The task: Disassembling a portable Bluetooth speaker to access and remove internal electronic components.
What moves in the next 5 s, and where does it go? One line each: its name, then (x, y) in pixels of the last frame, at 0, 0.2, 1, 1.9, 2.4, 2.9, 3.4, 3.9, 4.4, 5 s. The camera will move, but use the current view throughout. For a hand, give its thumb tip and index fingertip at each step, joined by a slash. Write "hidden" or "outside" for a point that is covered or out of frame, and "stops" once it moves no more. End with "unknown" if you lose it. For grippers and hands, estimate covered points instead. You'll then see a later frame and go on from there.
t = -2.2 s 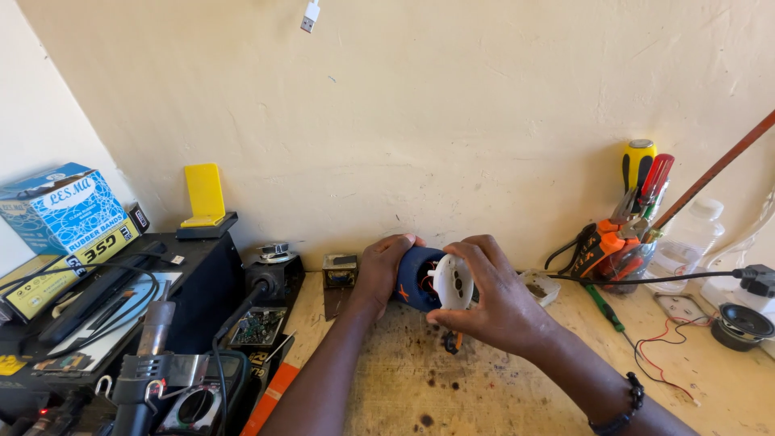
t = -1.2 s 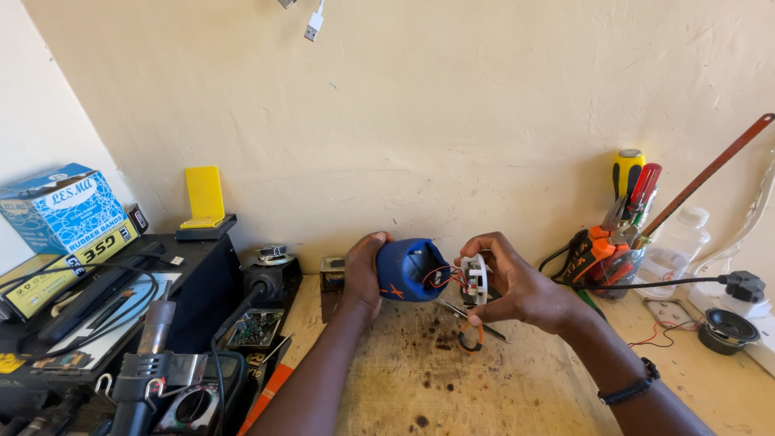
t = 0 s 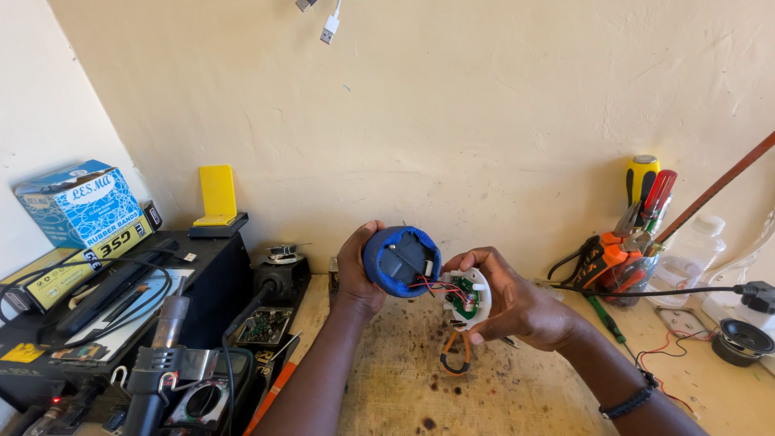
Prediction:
blue fabric-covered Bluetooth speaker: (401, 260) (401, 260) (405, 264) (423, 276) (423, 276) (424, 276) (426, 276) (430, 278) (423, 272) (423, 272)
white end cap with green circuit board: (466, 298) (462, 299) (453, 306) (465, 327) stops
small white plastic piece: hidden hidden hidden hidden hidden hidden hidden hidden (479, 273) (497, 257)
left hand: (374, 225)/(381, 228) (376, 225)/(383, 227) (377, 220)/(385, 224) (399, 234)/(409, 240) (398, 232)/(411, 239) (400, 231)/(410, 238) (399, 231)/(411, 238) (404, 234)/(415, 240) (392, 228)/(405, 234) (396, 228)/(406, 234)
right hand: (468, 341)/(465, 266) (463, 342)/(457, 270) (460, 351)/(451, 279) (458, 287)/(455, 279) (467, 277)/(464, 277) (459, 287)/(456, 281) (459, 287)/(456, 286) (459, 286)/(456, 286) (482, 265)/(477, 260) (503, 254)/(498, 246)

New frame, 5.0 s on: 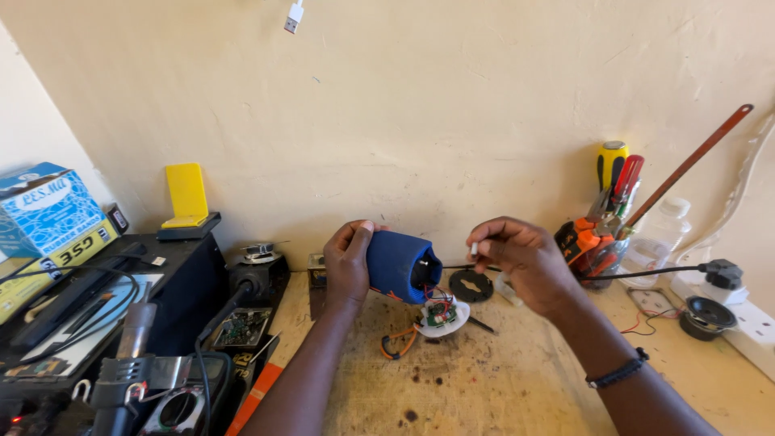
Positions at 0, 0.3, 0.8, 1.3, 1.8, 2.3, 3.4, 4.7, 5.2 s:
blue fabric-covered Bluetooth speaker: (401, 266) (400, 268) (402, 273) (400, 268) (396, 280) (399, 283) (371, 271) stops
white end cap with green circuit board: (442, 316) (442, 316) (442, 316) (436, 320) (442, 323) (442, 325) (442, 305) (458, 293) (459, 292)
small white plastic piece: (473, 248) (531, 262) (544, 291) stops
left hand: (372, 222)/(383, 228) (374, 224)/(385, 230) (376, 227)/(387, 232) (372, 224)/(383, 230) (376, 227)/(384, 233) (379, 234)/(386, 239) (448, 276)/(437, 281) (444, 281)/(453, 282) (445, 282)/(453, 284)
right hand: (480, 245)/(474, 237) (541, 259)/(534, 257) (523, 271)/(515, 271) (434, 330)/(431, 304) (448, 337)/(446, 311) (449, 315)/(444, 313) (448, 288)/(441, 288) (455, 287)/(456, 281) (454, 285)/(455, 278)

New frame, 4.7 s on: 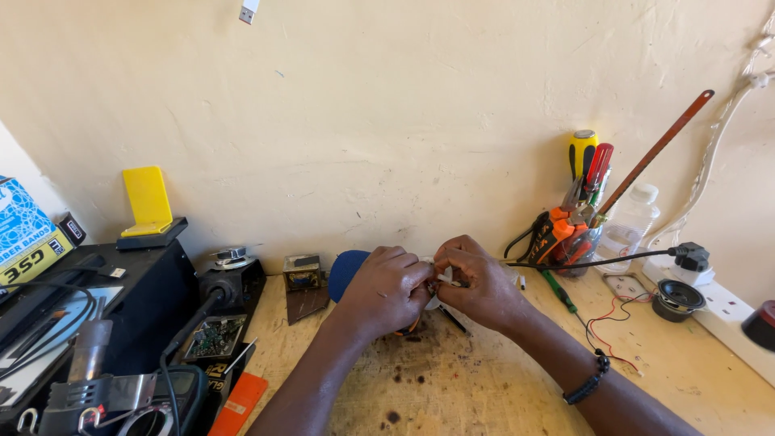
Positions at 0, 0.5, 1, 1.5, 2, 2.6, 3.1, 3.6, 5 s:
blue fabric-covered Bluetooth speaker: (348, 274) (348, 274) (348, 274) (348, 274) (348, 274) (386, 287) (375, 303) (388, 332) (388, 332)
white end cap with green circuit board: (434, 288) (434, 287) (433, 288) (434, 283) (439, 278) (431, 280) (437, 269) (427, 261) (418, 262)
left hand: (421, 277)/(430, 277) (421, 278)/(430, 279) (421, 278)/(431, 279) (421, 269)/(426, 268) (432, 277)/(428, 277) (416, 306)/(397, 255) (387, 258)/(389, 260) (396, 258)/(402, 252) (395, 262)/(401, 257)
right hand: (432, 282)/(433, 276) (430, 281)/(432, 273) (432, 283)/(433, 274) (434, 296)/(438, 275) (452, 285)/(438, 265) (449, 280)/(434, 259) (455, 266)/(447, 245) (449, 262)/(445, 238) (442, 256)/(438, 236)

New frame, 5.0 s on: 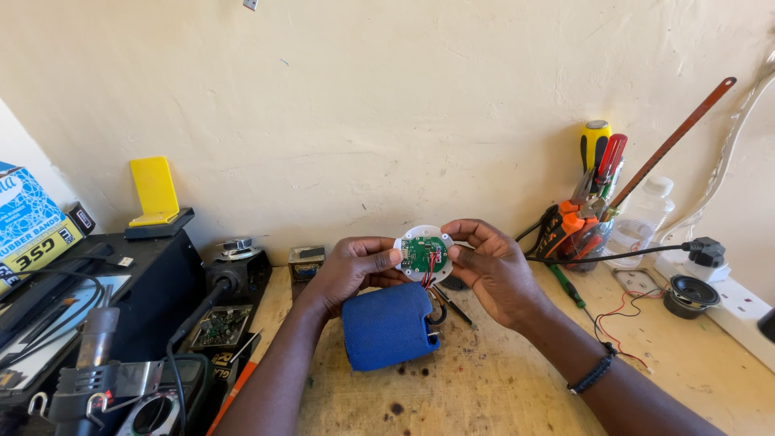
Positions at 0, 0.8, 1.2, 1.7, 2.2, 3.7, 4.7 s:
left hand: (401, 254)/(407, 250) (402, 257)/(404, 251) (413, 274)/(411, 248) (418, 267)/(424, 230) (422, 263)/(434, 231) (406, 260)/(416, 242) (415, 263)/(408, 246)
right hand: (448, 249)/(445, 228) (444, 259)/(448, 254) (434, 262)/(433, 259) (435, 256)/(428, 260) (426, 253)/(425, 260) (429, 266)/(425, 269) (428, 260)/(427, 263)

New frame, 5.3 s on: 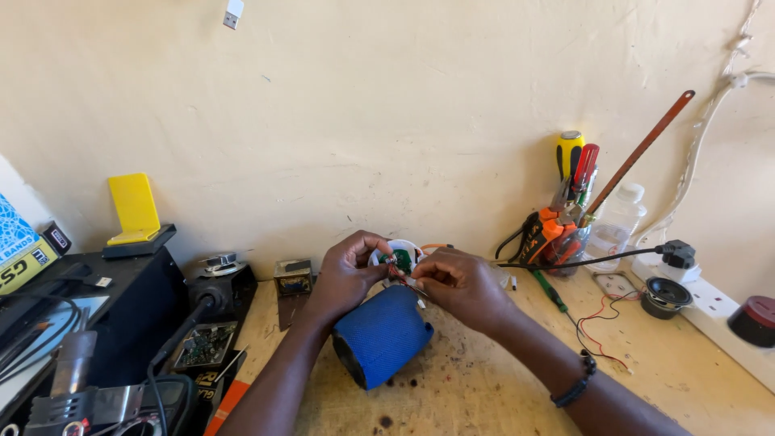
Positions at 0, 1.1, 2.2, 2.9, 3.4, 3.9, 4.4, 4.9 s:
white end cap with green circuit board: (398, 258) (399, 263) (398, 254) (388, 263) (387, 275) hidden hidden hidden
small black speaker driver with red and black wires: (665, 298) (639, 286) (629, 293) stops
left hand: (393, 270)/(395, 252) (396, 270)/(392, 256) (400, 267)/(399, 242) (389, 271)/(394, 245) (382, 281)/(401, 259) (418, 289)/(423, 274) (413, 284)/(415, 275) (406, 276)/(410, 271)
right hand: (415, 282)/(413, 277) (530, 283)/(523, 281) (406, 280)/(408, 274) (419, 286)/(421, 277) (419, 286)/(412, 275) (412, 272)/(406, 267) (413, 280)/(414, 261) (414, 276)/(415, 268)

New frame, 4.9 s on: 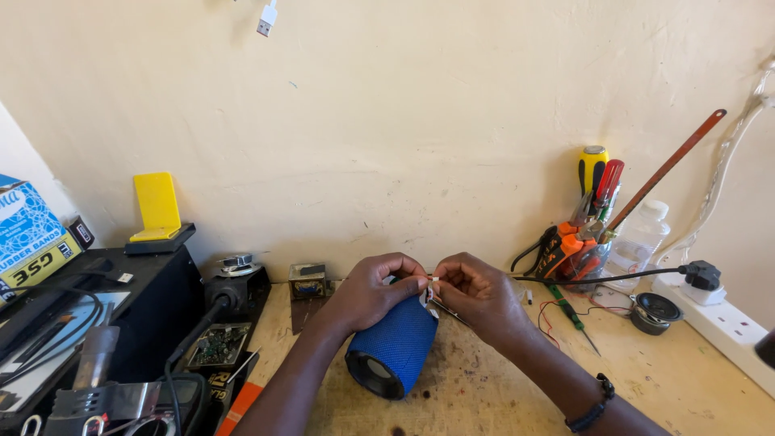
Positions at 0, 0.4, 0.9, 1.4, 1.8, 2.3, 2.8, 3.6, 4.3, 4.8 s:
left hand: (426, 285)/(429, 280) (426, 276)/(430, 278) (418, 275)/(425, 280) (409, 269)/(421, 279) (409, 269)/(419, 277) (410, 269)/(420, 276) (424, 271)/(428, 272) stops
right hand: (432, 285)/(433, 277) (431, 290)/(433, 286) (423, 291)/(419, 295) (425, 284)/(415, 289) (425, 283)/(414, 288) (425, 283)/(415, 286) (433, 274)/(422, 288) (431, 279)/(428, 291) (438, 279)/(431, 277) (435, 276)/(432, 285)

